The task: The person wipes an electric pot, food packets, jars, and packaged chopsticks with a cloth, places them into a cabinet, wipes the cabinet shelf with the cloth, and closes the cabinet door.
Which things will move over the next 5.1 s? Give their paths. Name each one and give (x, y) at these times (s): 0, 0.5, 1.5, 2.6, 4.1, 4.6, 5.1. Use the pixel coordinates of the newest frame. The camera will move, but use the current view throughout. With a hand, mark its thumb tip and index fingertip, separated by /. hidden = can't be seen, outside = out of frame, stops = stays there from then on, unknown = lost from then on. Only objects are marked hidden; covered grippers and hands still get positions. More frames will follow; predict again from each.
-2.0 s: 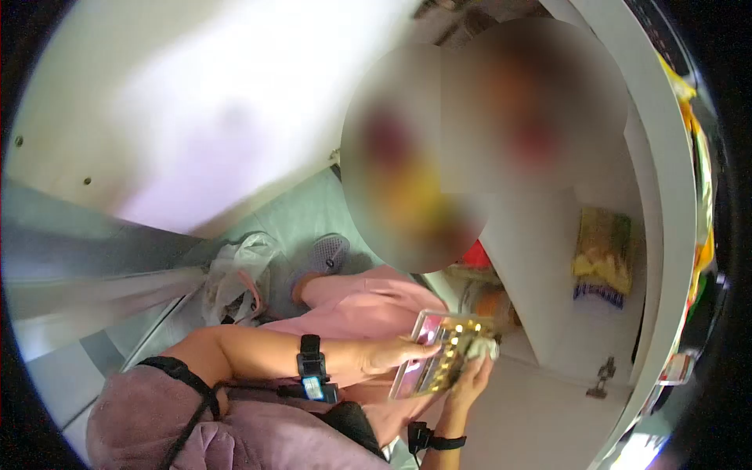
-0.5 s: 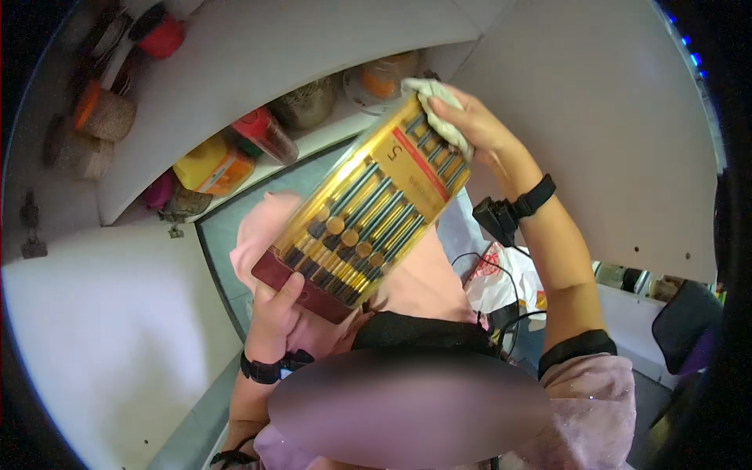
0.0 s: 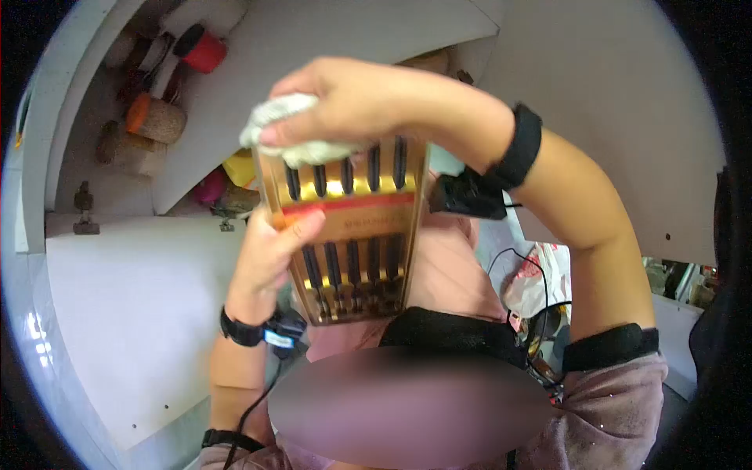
gold package of chopsticks: (347, 223) (285, 236) (235, 197) (159, 169) hidden hidden hidden
whitish wiping cloth: (288, 127) (392, 129) (316, 195) hidden (330, 19) stops
left hand: (321, 216)/(323, 191) (239, 225)/(245, 203) (196, 211)/(212, 183) (128, 173)/(141, 155) unknown
right hand: (266, 152)/(277, 137) (353, 138)/(343, 115) (317, 244)/(276, 218) (204, 68)/(209, 86) (71, 123)/(67, 105) (75, 134)/(69, 126) (90, 135)/(88, 128)

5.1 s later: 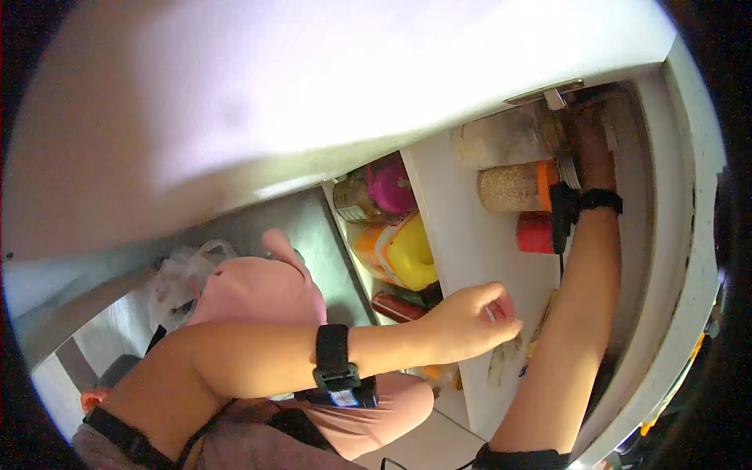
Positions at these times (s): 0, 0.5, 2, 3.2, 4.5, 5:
small sauce jar with silver lid: hidden hidden hidden outside (450, 141) (456, 129)
left hand: (514, 324)/(507, 317) (499, 339)/(491, 342) unknown
right hand: (567, 109)/(569, 97) (561, 229)/(555, 222) unknown

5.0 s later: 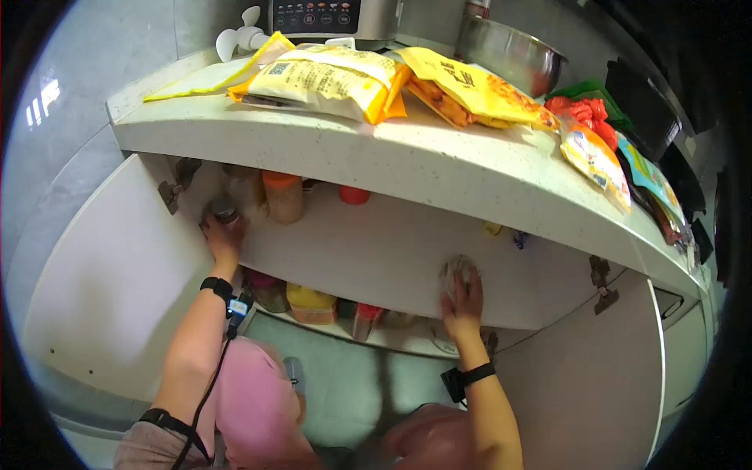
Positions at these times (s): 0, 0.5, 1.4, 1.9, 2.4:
whitish wiping cloth: (458, 274) (458, 273) (490, 285) (481, 296) hidden
white cabinet door with black handle: (582, 382) (582, 382) (582, 382) (584, 406) (497, 355)
left hand: (244, 217)/(213, 205) (240, 229)/(210, 211) (341, 349)/(345, 313) (383, 361)/(392, 326) outside
right hand: (444, 295)/(457, 271) (446, 293)/(458, 271) (482, 319)/(504, 290) unknown

